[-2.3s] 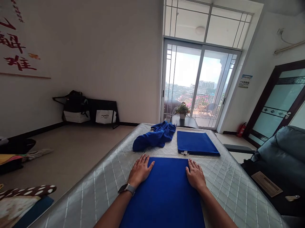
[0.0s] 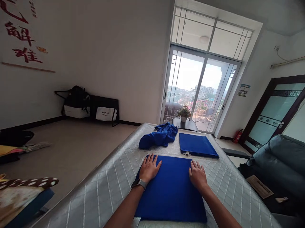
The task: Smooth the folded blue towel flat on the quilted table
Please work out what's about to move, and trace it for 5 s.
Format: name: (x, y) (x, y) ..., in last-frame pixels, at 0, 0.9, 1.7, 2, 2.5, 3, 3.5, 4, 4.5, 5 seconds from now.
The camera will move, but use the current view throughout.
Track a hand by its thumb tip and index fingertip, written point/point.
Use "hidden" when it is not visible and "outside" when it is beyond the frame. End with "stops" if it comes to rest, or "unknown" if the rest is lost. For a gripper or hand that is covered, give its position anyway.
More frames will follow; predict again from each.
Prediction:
folded blue towel: (172, 185) (168, 184) (167, 185) (167, 187) (167, 186) (166, 186) (165, 183) (163, 185) (167, 186) (170, 186)
left hand: (160, 162)/(157, 155) (172, 166)/(170, 159) (160, 170)/(160, 162) (154, 168)/(153, 160) (155, 168)/(155, 161) (155, 169)/(153, 161) (183, 167)/(180, 160) (184, 165)/(181, 158) (158, 161)/(156, 154) (159, 160)/(155, 154)
right hand: (191, 170)/(191, 162) (190, 180)/(192, 171) (191, 180)/(192, 171) (190, 181)/(192, 171) (189, 168)/(191, 161) stops

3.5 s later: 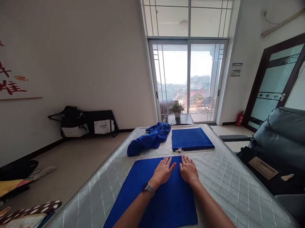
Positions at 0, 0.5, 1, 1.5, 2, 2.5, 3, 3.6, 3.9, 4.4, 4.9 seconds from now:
folded blue towel: (154, 188) (153, 190) (159, 190) (161, 189) (161, 189) (160, 189) (160, 189) (159, 191) (157, 191) stops
left hand: (173, 167)/(171, 159) (174, 164)/(172, 157) (147, 165)/(145, 159) (147, 164)/(143, 158) (147, 165)/(143, 159) (147, 164)/(143, 159) (146, 165)/(143, 159) (146, 165)/(143, 159) (157, 164)/(155, 159) (172, 170)/(171, 162) (138, 174)/(136, 166)

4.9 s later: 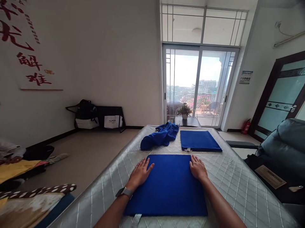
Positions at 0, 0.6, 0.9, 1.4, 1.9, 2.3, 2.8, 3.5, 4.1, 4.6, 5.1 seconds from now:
left hand: (152, 166)/(150, 160) (152, 167)/(149, 159) (151, 166)/(147, 158) (197, 175)/(196, 165) (158, 175)/(156, 165) (152, 174)/(150, 164) (152, 174)/(149, 163) (192, 183)/(192, 170) (149, 178)/(147, 167) (150, 178)/(147, 166) (193, 194)/(194, 176)
right hand: (191, 163)/(191, 156) (189, 171)/(191, 162) (189, 175)/(192, 165) (191, 177)/(191, 166) (190, 174)/(192, 165) (190, 174)/(192, 165) (188, 182)/(193, 172) (190, 184)/(192, 172) (188, 183)/(194, 173) (188, 187)/(194, 176) (189, 192)/(193, 177)

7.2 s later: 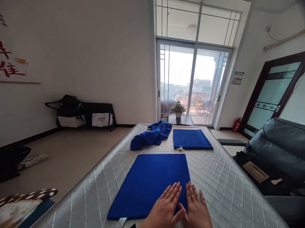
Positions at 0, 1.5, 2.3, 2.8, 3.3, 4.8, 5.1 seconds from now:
left hand: (180, 212)/(182, 189) (131, 216)/(129, 194) (174, 183)/(172, 169) (142, 172)/(139, 163) (144, 172)/(141, 163) (182, 168)/(178, 160) (159, 163)/(154, 157)
right hand: (178, 203)/(185, 187) (176, 182)/(184, 170) (181, 182)/(183, 171) (180, 182)/(183, 172) (179, 181)/(183, 171) (180, 163)/(182, 156) unknown

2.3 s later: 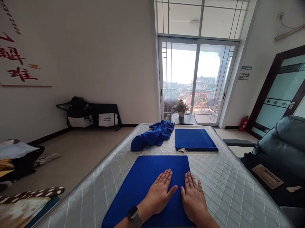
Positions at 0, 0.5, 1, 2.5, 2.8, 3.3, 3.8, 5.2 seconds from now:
folded blue towel: (155, 187) (157, 187) (158, 188) (155, 185) (158, 185) (160, 185) (159, 182) (156, 181)
left hand: (174, 188)/(173, 173) (142, 174)/(139, 164) (143, 175)/(141, 165) (183, 172)/(180, 162) (159, 166)/(155, 158) (148, 164)/(143, 157) (148, 164)/(145, 157) (176, 157)/(175, 151)
right hand: (182, 188)/(185, 175) (181, 188)/(185, 175) (180, 187)/(185, 175) (182, 166)/(184, 158) unknown

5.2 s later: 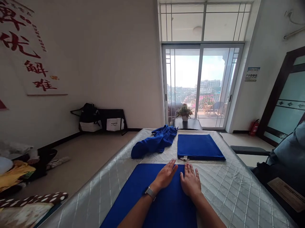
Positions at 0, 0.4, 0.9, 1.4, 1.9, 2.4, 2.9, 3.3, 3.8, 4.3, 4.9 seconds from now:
folded blue towel: (154, 195) (160, 195) (161, 197) (161, 199) (159, 201) (155, 200) (158, 201) (158, 201) (158, 197) (157, 195) (155, 193)
left hand: (177, 167)/(176, 160) (149, 166)/(148, 160) (148, 166)/(147, 160) (149, 167)/(148, 161) (152, 167)/(152, 160) (186, 180)/(186, 170) (145, 175)/(145, 166) (145, 175)/(144, 166) (145, 174)/(142, 166) (144, 174)/(141, 166) (186, 175)/(186, 167)
right hand: (182, 173)/(186, 164) (182, 173)/(186, 164) (181, 173)/(186, 164) (182, 177)/(186, 167) (183, 181)/(187, 170) (185, 183)/(186, 171) (183, 182)/(187, 171) (183, 182)/(187, 171) (181, 173)/(185, 164) (181, 173)/(186, 164) (183, 176)/(185, 165)

